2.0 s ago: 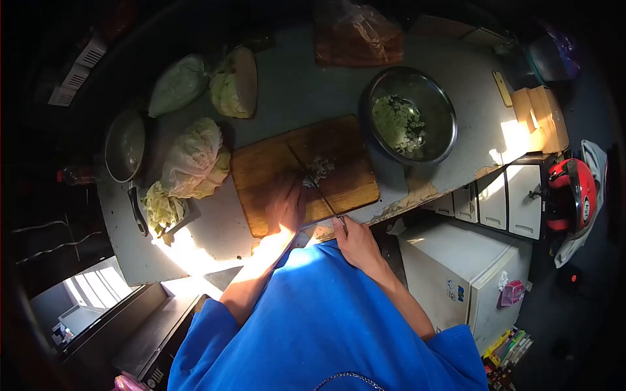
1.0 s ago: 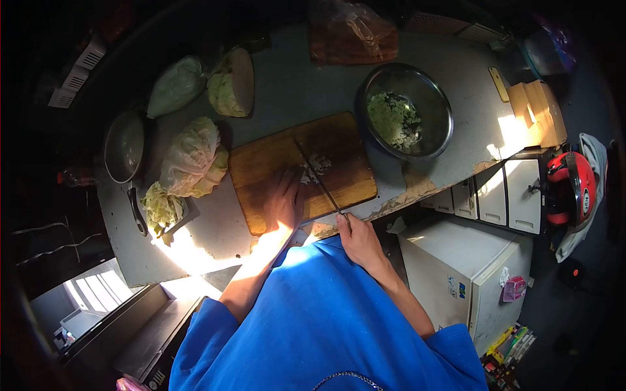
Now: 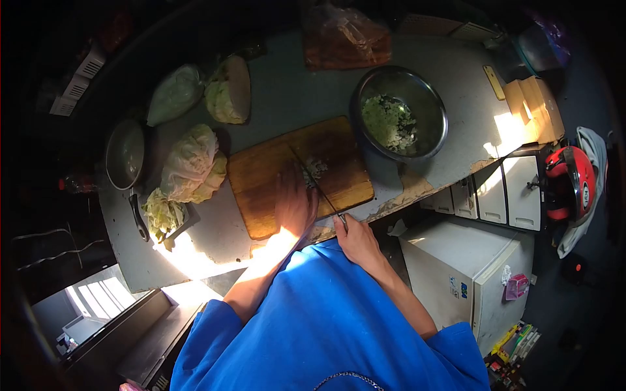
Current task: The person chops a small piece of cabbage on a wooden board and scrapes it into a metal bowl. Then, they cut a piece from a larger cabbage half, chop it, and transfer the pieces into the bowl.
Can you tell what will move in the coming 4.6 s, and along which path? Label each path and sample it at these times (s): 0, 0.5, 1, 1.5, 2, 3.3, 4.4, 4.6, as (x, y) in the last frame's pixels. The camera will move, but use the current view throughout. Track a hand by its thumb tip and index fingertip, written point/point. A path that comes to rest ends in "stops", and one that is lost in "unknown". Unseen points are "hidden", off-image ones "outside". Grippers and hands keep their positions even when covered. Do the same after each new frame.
kitchen knife: (320, 190) (329, 185) (341, 181) (347, 200) (363, 176) (336, 188) stops
left hand: (318, 190)/(297, 165) (308, 193)/(292, 169) (326, 184)/(311, 160) (331, 177)/(321, 159) (313, 197)/(300, 181) (319, 180)/(313, 162) (317, 181)/(317, 169) (315, 182)/(317, 169)
right hand: (336, 217)/(344, 227) (343, 213)/(350, 222) (356, 207)/(359, 217) (360, 207)/(361, 231) (377, 205)/(380, 225) (352, 218)/(356, 227) (347, 218)/(350, 228) (344, 217)/(348, 227)

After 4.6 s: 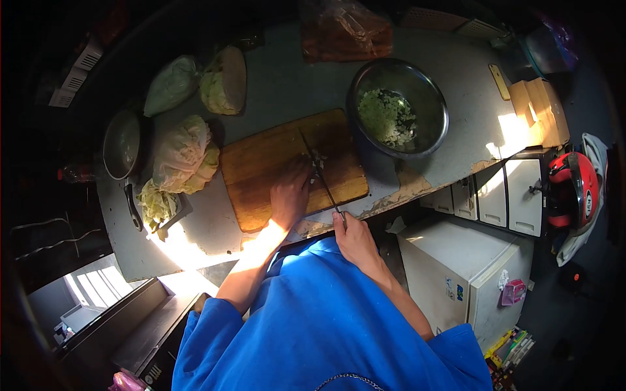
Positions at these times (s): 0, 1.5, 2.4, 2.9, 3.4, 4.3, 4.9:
kitchen knife: (324, 182) (321, 181) (316, 178) (315, 178) (316, 177) (316, 179) (309, 180)
left hand: (307, 176)/(310, 162) (305, 175)/(307, 163) (298, 176)/(298, 163) (298, 179)/(302, 166) (298, 180)/(302, 169) (299, 178)/(302, 167) (295, 180)/(293, 167)
right hand: (336, 213)/(340, 223) (332, 209)/(338, 219) (325, 208)/(327, 214) (325, 207)/(328, 214) (325, 207)/(327, 213) (327, 206)/(330, 212) (321, 208)/(326, 215)

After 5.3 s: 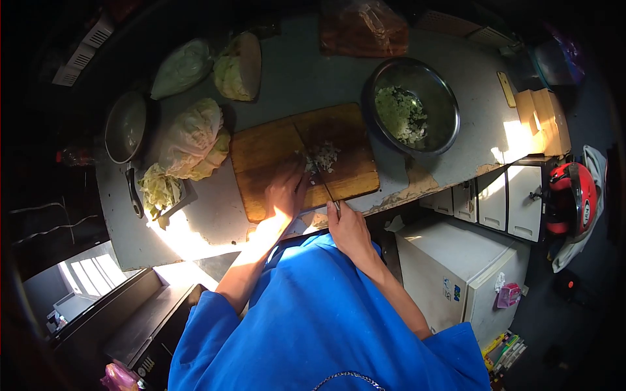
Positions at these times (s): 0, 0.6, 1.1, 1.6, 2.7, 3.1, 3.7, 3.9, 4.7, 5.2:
kitchen knife: (320, 175) (318, 174) (318, 177) (313, 177) (303, 181) (302, 182) (301, 183) (301, 181) (311, 178) (321, 174)
left hand: (306, 175)/(304, 161) (304, 178)/(300, 162) (298, 180)/(296, 165) (297, 175)/(291, 162) (288, 178)/(285, 168) (282, 178)/(280, 166) (288, 179)/(286, 171) (288, 180)/(287, 172) (297, 174)/(292, 160) (307, 168)/(303, 154)
right hand: (331, 205)/(333, 211) (328, 202)/(332, 210) (327, 204)/(330, 210) (323, 205)/(326, 212) (314, 211)/(319, 221) (313, 213)/(319, 222) (312, 211)/(317, 218) (314, 211)/(319, 218) (324, 204)/(330, 211) (335, 201)/(339, 209)

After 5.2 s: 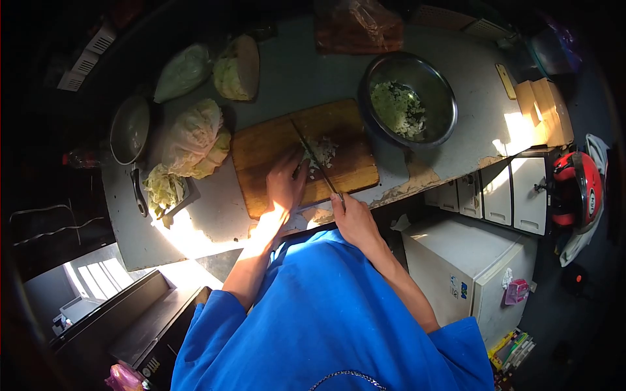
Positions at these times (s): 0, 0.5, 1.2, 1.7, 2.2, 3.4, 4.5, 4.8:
kitchen knife: (320, 169) (326, 168) (326, 168) (321, 170) (323, 167) (321, 166) (334, 173) (340, 168)
left hand: (305, 163)/(302, 149) (305, 155)/(305, 144) (303, 159)/(304, 148) (301, 158)/(302, 147) (300, 157)/(302, 147) (301, 159)/(303, 150) (321, 165)/(305, 139) (320, 165)/(307, 138)
right hand: (334, 195)/(338, 204) (340, 195)/(342, 203) (340, 196)/(342, 209) (335, 197)/(342, 207) (336, 196)/(339, 205) (336, 195)/(339, 205) (344, 201)/(350, 211) (353, 198)/(354, 212)

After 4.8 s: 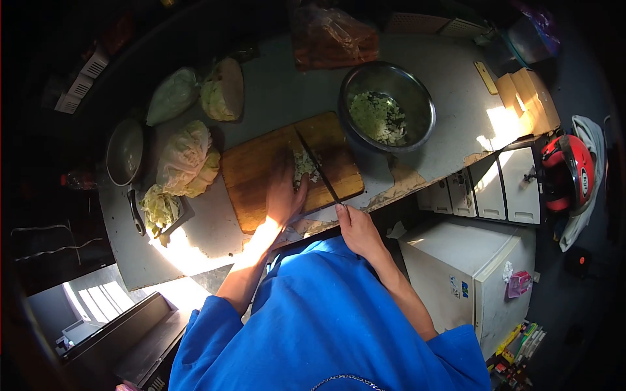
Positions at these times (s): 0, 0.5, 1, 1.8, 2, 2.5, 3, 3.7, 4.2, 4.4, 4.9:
kitchen knife: (324, 178) (326, 187) (335, 190) (344, 172) (333, 181) (343, 170) (332, 191) (340, 177) (330, 179) stops
left hand: (305, 177)/(291, 153) (303, 172)/(293, 157) (310, 170)/(295, 160) (289, 169)/(267, 156) (311, 190)/(277, 165) (314, 179)/(305, 156) (319, 166)/(316, 159) (304, 189)/(287, 165) (311, 181)/(299, 156) (313, 180)/(304, 157) (314, 177)/(313, 168)
right hand: (338, 206)/(342, 220) (339, 209)/(345, 229) (350, 200)/(354, 225) (353, 192)/(361, 201) (346, 201)/(355, 209) (357, 191)/(365, 203) (349, 201)/(351, 227) (355, 201)/(356, 215) (347, 204)/(347, 217) stops

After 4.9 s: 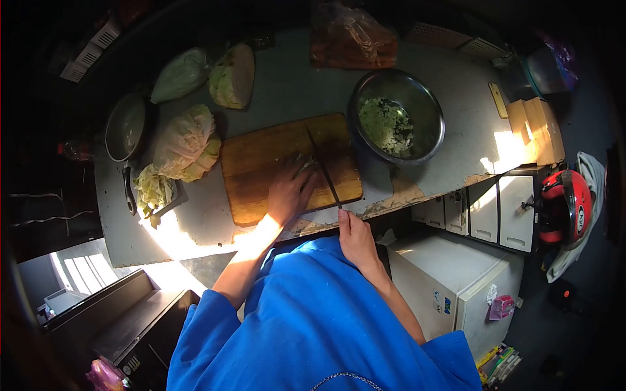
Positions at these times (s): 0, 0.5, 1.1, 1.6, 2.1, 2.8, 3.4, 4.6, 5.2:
kitchen knife: (330, 182) (326, 181) (325, 183) (322, 182) (321, 181) (317, 178) (311, 180) (313, 181) (306, 181)
left hand: (314, 178)/(314, 168) (312, 178)/(312, 168) (310, 178)/(311, 169) (309, 179)/(310, 169) (308, 180)/(309, 169) (278, 177)/(274, 164) (286, 168)/(285, 157) (282, 176)/(284, 166) (300, 190)/(279, 164)
right hand: (342, 210)/(340, 222) (342, 207)/(344, 220) (338, 208)/(343, 223) (336, 209)/(337, 223) (336, 207)/(339, 220) (330, 205)/(331, 217) (324, 207)/(328, 220) (325, 207)/(329, 219) (321, 206)/(323, 216)

